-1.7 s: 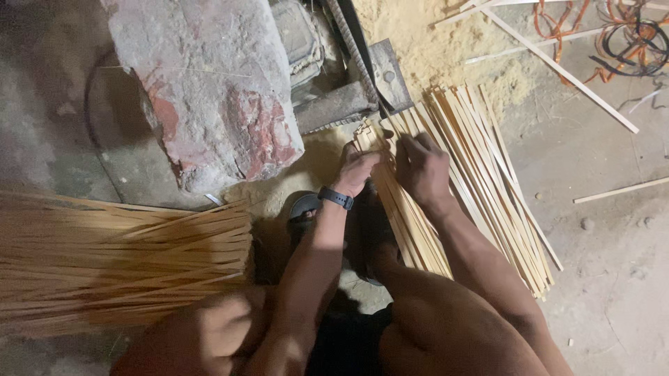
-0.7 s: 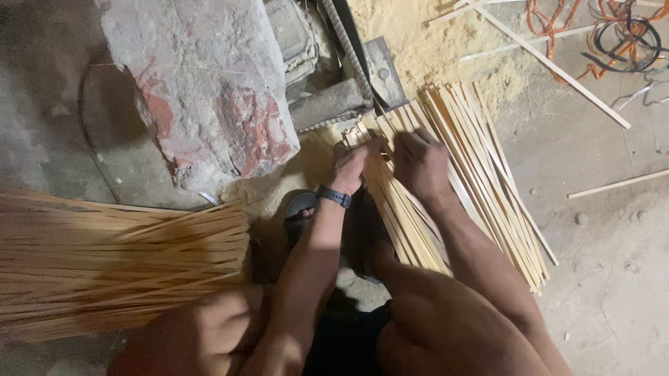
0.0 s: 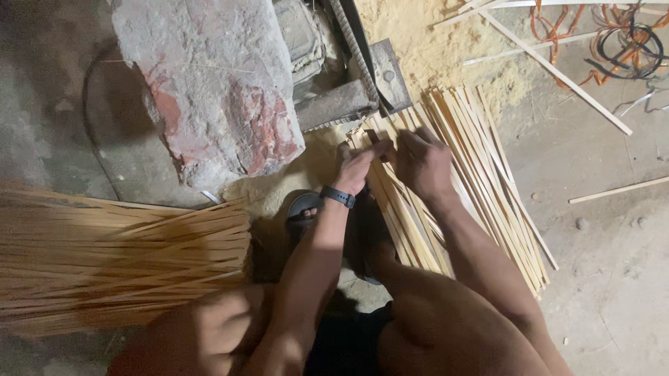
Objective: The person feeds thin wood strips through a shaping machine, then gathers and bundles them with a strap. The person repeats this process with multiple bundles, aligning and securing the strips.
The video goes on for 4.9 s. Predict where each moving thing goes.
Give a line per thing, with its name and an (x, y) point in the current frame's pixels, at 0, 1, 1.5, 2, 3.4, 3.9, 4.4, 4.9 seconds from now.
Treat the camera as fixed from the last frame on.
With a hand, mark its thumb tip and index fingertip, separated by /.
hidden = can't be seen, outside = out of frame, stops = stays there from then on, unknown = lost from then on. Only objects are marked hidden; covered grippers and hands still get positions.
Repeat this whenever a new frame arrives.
right hand: (403, 141)/(400, 137) (415, 162)/(412, 167) (411, 161)/(413, 155) (397, 137)/(396, 131) (406, 154)/(406, 159) (416, 170)/(414, 160) (399, 137)/(398, 136) (444, 193)/(443, 189)

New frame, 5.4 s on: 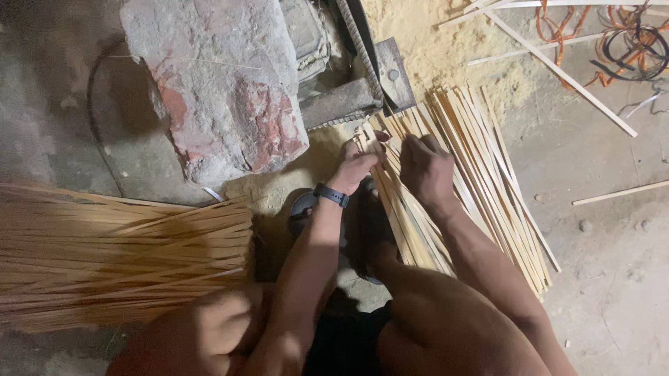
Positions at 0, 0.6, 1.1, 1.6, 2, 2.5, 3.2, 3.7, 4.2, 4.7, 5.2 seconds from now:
left hand: (389, 150)/(383, 140) (391, 146)/(390, 137) (391, 146)/(388, 139) (390, 160)/(393, 145) (393, 154)/(379, 145) (379, 145)/(366, 142) (379, 142)/(378, 133) (380, 148)/(385, 133) (382, 150)/(363, 139) (380, 146)/(366, 139) (376, 148)/(371, 139)
right hand: (406, 142)/(404, 149) (414, 164)/(412, 160) (417, 160)/(420, 154) (398, 138)/(400, 143) (408, 183)/(408, 172) (402, 137)/(399, 126) (404, 139)/(402, 135) (405, 155)/(403, 148) (414, 175)/(414, 162) (409, 159)/(408, 155) (411, 151)/(413, 145)

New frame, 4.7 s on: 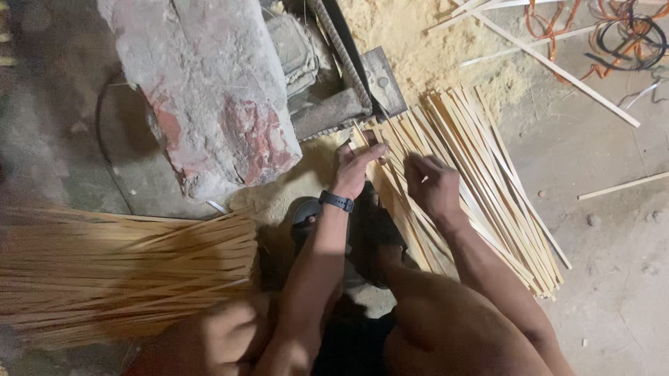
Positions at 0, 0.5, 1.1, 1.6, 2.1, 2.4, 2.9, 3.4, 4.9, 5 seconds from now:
handful of thin wood strips: (402, 214) (402, 216) (406, 219) (408, 217) (411, 227) (414, 227) (405, 230) (407, 225) (407, 217) (403, 221)
left hand: (379, 150)/(365, 144) (375, 152)/(369, 143) (369, 158)/(362, 138) (385, 154)/(389, 145) (377, 156)/(375, 146) (385, 159)/(388, 154) (377, 154)/(380, 147) stops
right hand: (407, 161)/(405, 157) (407, 153)/(409, 147) (393, 139)/(391, 137) (416, 165)/(414, 160) (396, 153)/(395, 145) (410, 182)/(408, 172) (398, 158)/(395, 149) (396, 161)/(394, 151) (390, 149)/(388, 139) (391, 146)/(390, 136)

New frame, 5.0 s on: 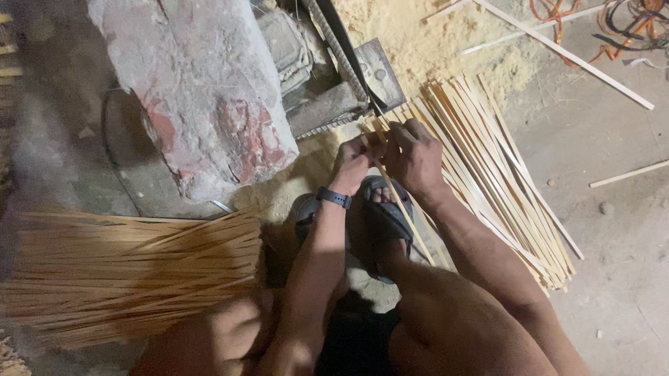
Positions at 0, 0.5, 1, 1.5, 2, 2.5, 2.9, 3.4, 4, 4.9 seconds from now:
handful of thin wood strips: (408, 214) (408, 208) (416, 196) hidden hidden hidden hidden hidden hidden hidden
large bunch of loose wood strips: (484, 183) (484, 183) (484, 183) (484, 183) (479, 189) (485, 189) (476, 191) (461, 212) (476, 233) (556, 218)
left hand: (385, 147)/(388, 138) (388, 157)/(392, 142) (390, 141)/(393, 134) (377, 132)/(381, 128) (392, 155)/(391, 150) (477, 223)/(490, 193) (462, 229)/(508, 196) (452, 230)/(462, 214) (475, 252)/(486, 215) (582, 232)/(632, 177)
right hand: (392, 138)/(390, 128) (402, 149)/(404, 155) (416, 167)/(419, 160) (392, 140)/(390, 138) (440, 216)/(488, 179) (475, 240)/(459, 238) (487, 250)/(462, 239) (501, 254)/(475, 238) (538, 253)/(524, 234) (477, 204)/(541, 155)

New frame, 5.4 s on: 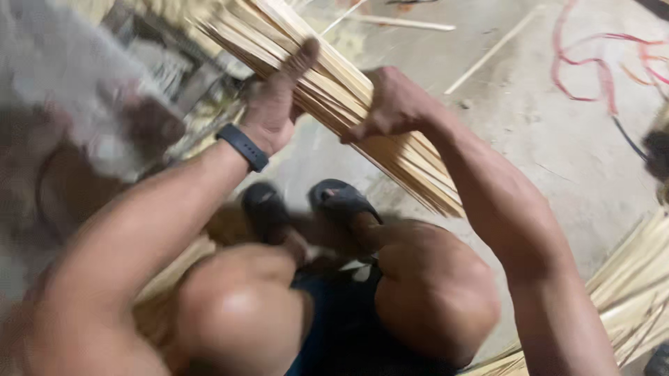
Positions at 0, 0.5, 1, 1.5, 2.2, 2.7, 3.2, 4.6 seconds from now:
large bunch of loose wood strips: (334, 94) (306, 149) (305, 150) (289, 144) (307, 129) (427, 67) (391, 89) (391, 89)
left hand: (317, 77)/(314, 66) (310, 150)/(315, 150) (314, 155)/(314, 146) (312, 155)/(315, 150) (336, 122)/(336, 123) (373, 139)/(364, 131) (364, 162)/(364, 153) (453, 120)/(444, 109)
right hand: (350, 141)/(350, 105) (339, 183)/(337, 174) (343, 174)/(343, 170) (336, 179)/(336, 159) (353, 173)/(363, 149) (401, 136)/(428, 93) (394, 171)/(407, 144) unknown

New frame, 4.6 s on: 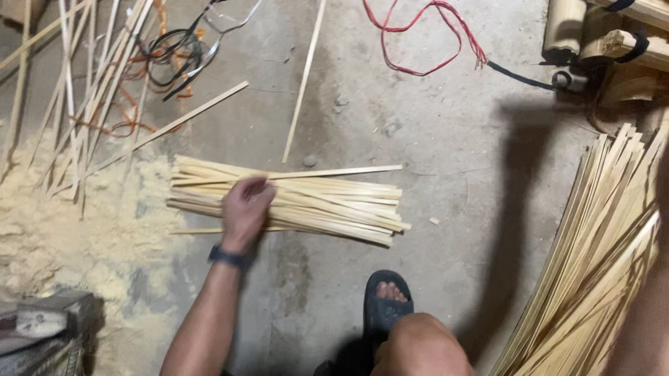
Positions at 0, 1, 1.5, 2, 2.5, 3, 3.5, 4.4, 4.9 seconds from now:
strip bundle with black and green straps: hidden outside outside outside outside outside (53, 362) (117, 333) outside
left hand: (284, 183)/(274, 170) outside outside outside (62, 375)/(65, 375) (64, 362)/(73, 370) (85, 333)/(91, 342) (128, 332)/(131, 324) outside

